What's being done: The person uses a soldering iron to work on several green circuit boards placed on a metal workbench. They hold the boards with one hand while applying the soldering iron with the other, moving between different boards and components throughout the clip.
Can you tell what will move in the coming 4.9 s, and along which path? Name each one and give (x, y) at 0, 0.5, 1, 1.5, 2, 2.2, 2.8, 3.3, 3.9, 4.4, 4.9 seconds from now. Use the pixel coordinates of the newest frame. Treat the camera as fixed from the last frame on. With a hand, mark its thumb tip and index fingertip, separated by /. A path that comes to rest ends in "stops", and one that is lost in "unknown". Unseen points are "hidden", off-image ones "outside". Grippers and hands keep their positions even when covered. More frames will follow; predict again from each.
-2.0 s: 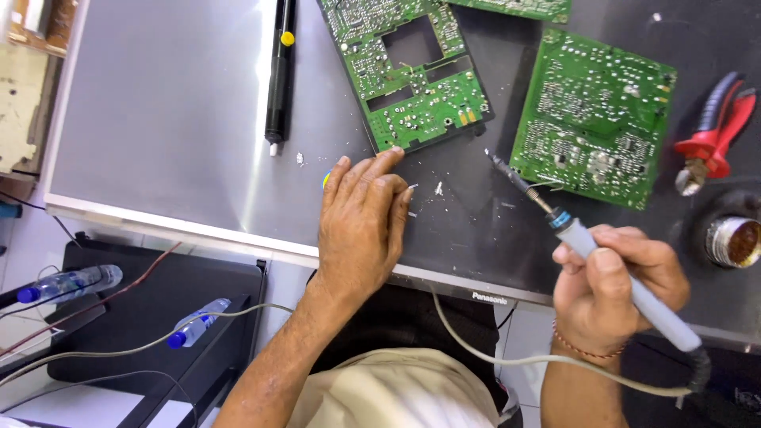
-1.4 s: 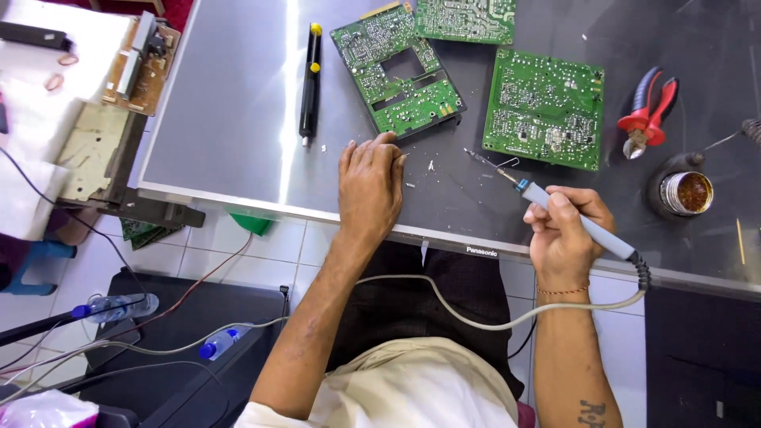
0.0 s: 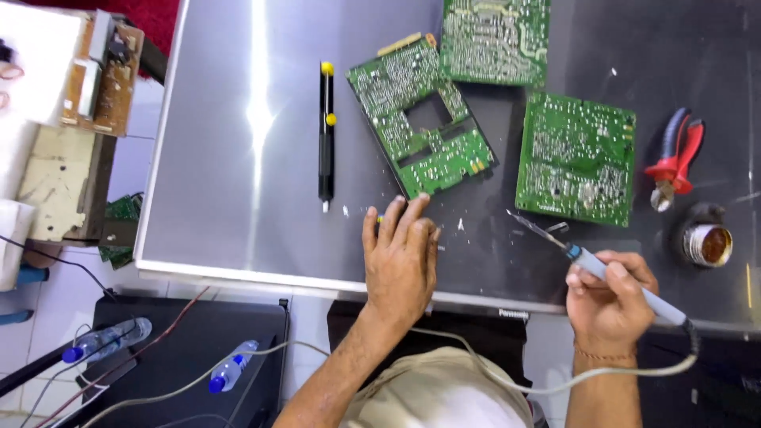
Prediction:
soldering iron with grey-blue handle: (596, 267) (640, 255) (632, 272) (622, 259) (607, 243) (618, 249) (627, 260) (624, 261) (620, 258) (624, 263) (619, 266)
green circuit board with rectangular cutouts: (421, 117) (421, 117) (421, 117) (421, 117) (421, 117) (417, 113) (421, 141) (428, 165) (466, 171) (466, 160) (471, 149)
left hand: (432, 232)/(431, 233) (432, 223)/(431, 224) (436, 216)/(435, 217) (427, 219)/(425, 221) (439, 210)/(412, 168) (444, 204)/(413, 154) (449, 223)/(420, 182) (443, 247)/(424, 204) (448, 249)/(446, 204) (447, 239)/(446, 200) (456, 227)/(453, 187)
right hand: (611, 271)/(601, 260) (648, 255)/(647, 247) (642, 273)/(629, 264) (635, 261)/(630, 255) (621, 246)/(618, 239) (629, 250)/(627, 244) (638, 260)/(633, 254) (631, 261)/(629, 254) (628, 257)/(622, 253) (631, 263)/(624, 255) (628, 265)/(622, 258)

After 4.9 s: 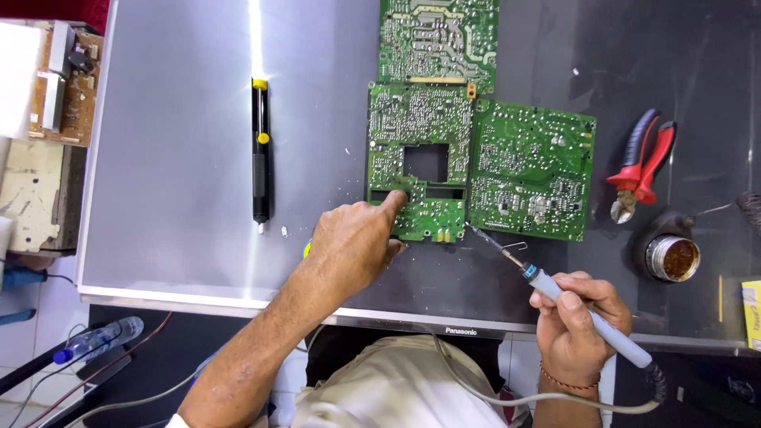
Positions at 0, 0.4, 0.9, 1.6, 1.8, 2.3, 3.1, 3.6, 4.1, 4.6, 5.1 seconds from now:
soldering iron with grey-blue handle: (558, 294) (555, 297) (571, 284) (560, 256) (573, 261) (528, 249) (519, 247) (517, 250) (521, 252) (584, 274) (668, 286)
short piece of solder wire: hidden hidden hidden (385, 246) (399, 252) (401, 251) (401, 251) (401, 250) (402, 249) (393, 261) (391, 259)
left hand: (399, 247)/(395, 205) (380, 248)/(380, 225) (365, 278)/(368, 265) (366, 265)/(368, 248) (380, 261)/(381, 259) (378, 257)/(377, 254) (377, 256)/(377, 255) (377, 256)/(377, 255) (378, 256)/(378, 256) (376, 271)/(380, 263) (374, 286)/(363, 251)
right hand: (565, 293)/(562, 285) (565, 308)/(563, 293) (591, 321)/(586, 277) (558, 284)/(570, 251) (601, 277)/(580, 252) (537, 238)/(532, 242) (523, 238)/(521, 240) (524, 241)/(519, 243) (531, 243)/(522, 244) (617, 275)/(599, 272) (718, 308)/(682, 272)

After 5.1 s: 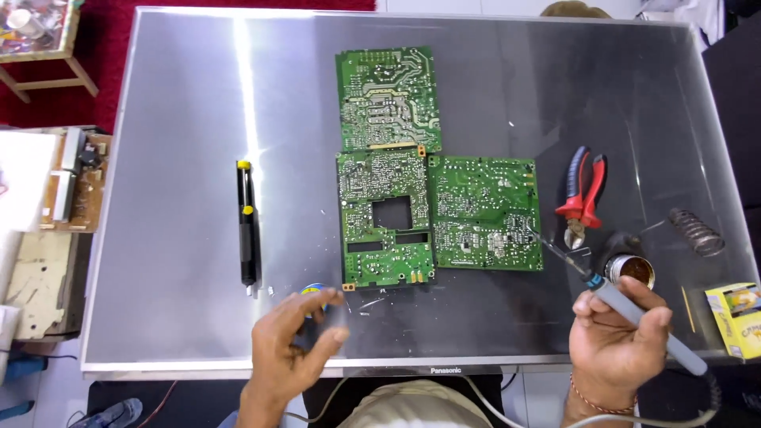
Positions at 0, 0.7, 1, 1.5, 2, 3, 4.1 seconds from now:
soldering iron with grey-blue handle: (618, 300) (606, 318) (585, 317) (459, 280) (400, 246) (443, 244) (511, 276)
green circuit board with rectangular cutouts: (385, 218) (385, 218) (385, 218) (387, 215) (386, 215) (414, 211) (411, 208)
green circuit board with wide pale traces: (389, 100) (391, 98) (390, 94) (334, 39) (272, 186) (317, 227) (309, 226)
square green circuit board: (486, 213) (486, 213) (486, 213) (486, 213) (486, 213) (507, 204) (460, 212)
left hand: (347, 330)/(336, 298) (366, 107)/(346, 116) (357, 94)/(345, 96) (304, 63)/(295, 71) (223, 184)/(222, 184) (285, 236)/(280, 236) (326, 313)/(290, 289)
right hand: (663, 315)/(628, 285) (646, 335)/(610, 286) (608, 351)/(587, 301) (419, 324)/(443, 277) (383, 290)/(378, 247) (422, 284)/(426, 245) (548, 334)/(531, 274)

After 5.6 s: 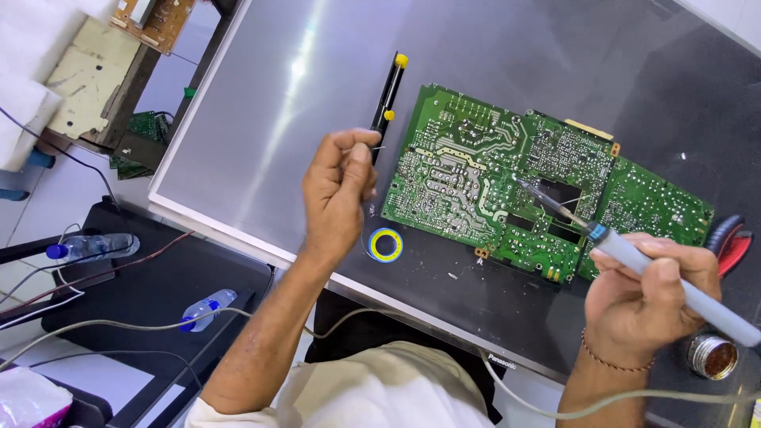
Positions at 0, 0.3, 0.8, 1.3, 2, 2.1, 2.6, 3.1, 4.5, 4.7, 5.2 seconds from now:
soldering iron with grey-blue handle: (636, 260) (580, 216) (556, 209) (669, 132) (549, 198) (547, 197) (539, 194) (539, 203) (519, 227) stops
short piece of solder wire: (377, 147) (420, 133) (425, 151) stops
left hand: (361, 151)/(375, 143) (408, 130)/(409, 142) (411, 146)/(409, 144) (414, 150)/(407, 151) (418, 152)/(410, 156) (417, 153)/(411, 155) (416, 152)/(411, 154) (415, 154)/(412, 155) stops
right hand: (661, 258)/(651, 252) (591, 205)/(584, 204) (560, 197)/(556, 194) (707, 131)/(706, 137) (550, 182)/(545, 180) (551, 183)/(546, 180) (543, 182)/(538, 179) (537, 190)/(539, 187) (513, 224)/(520, 220) stops

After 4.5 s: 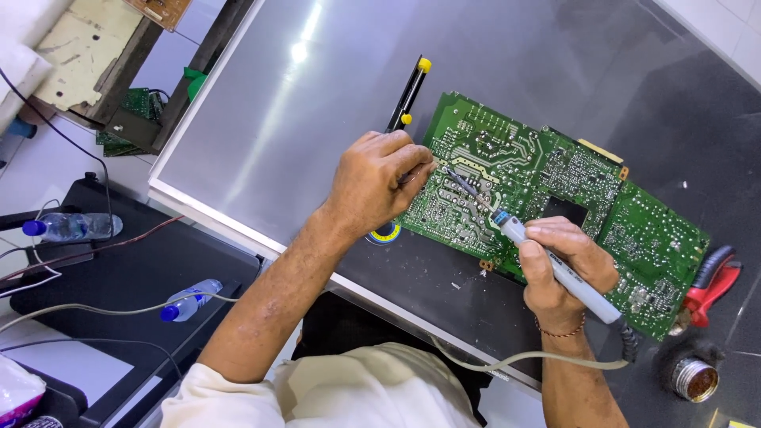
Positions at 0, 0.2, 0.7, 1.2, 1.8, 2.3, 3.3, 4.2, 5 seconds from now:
right hand: (525, 240)/(531, 236) (524, 239)/(531, 238) (522, 240)/(529, 238) (523, 240)/(528, 237) (518, 242)/(525, 241) (510, 249)/(517, 244) stops

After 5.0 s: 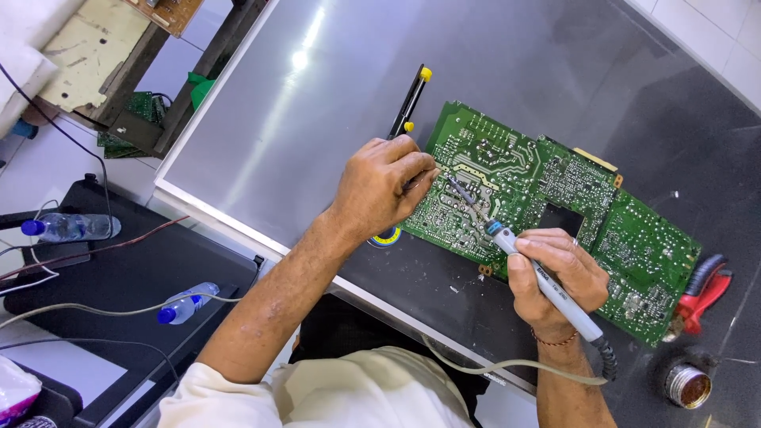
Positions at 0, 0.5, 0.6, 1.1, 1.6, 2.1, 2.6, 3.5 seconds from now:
soldering iron with grey-blue handle: (520, 254) (522, 251) (523, 251) (522, 249) (524, 252) (521, 252) (514, 256) (564, 266)
left hand: (431, 172)/(431, 170) (431, 173)/(432, 170) (431, 173)/(432, 170) (432, 172)/(431, 170) (430, 173)/(431, 170) (430, 173)/(432, 169) (432, 173)/(432, 170) (433, 148)/(408, 163)
right hand: (510, 252)/(516, 247) (513, 248)/(518, 246) (516, 249)/(521, 246) (517, 245)/(520, 242) (515, 248)/(521, 244) (515, 250)/(520, 246) (504, 249)/(512, 251) (569, 262)/(573, 254)

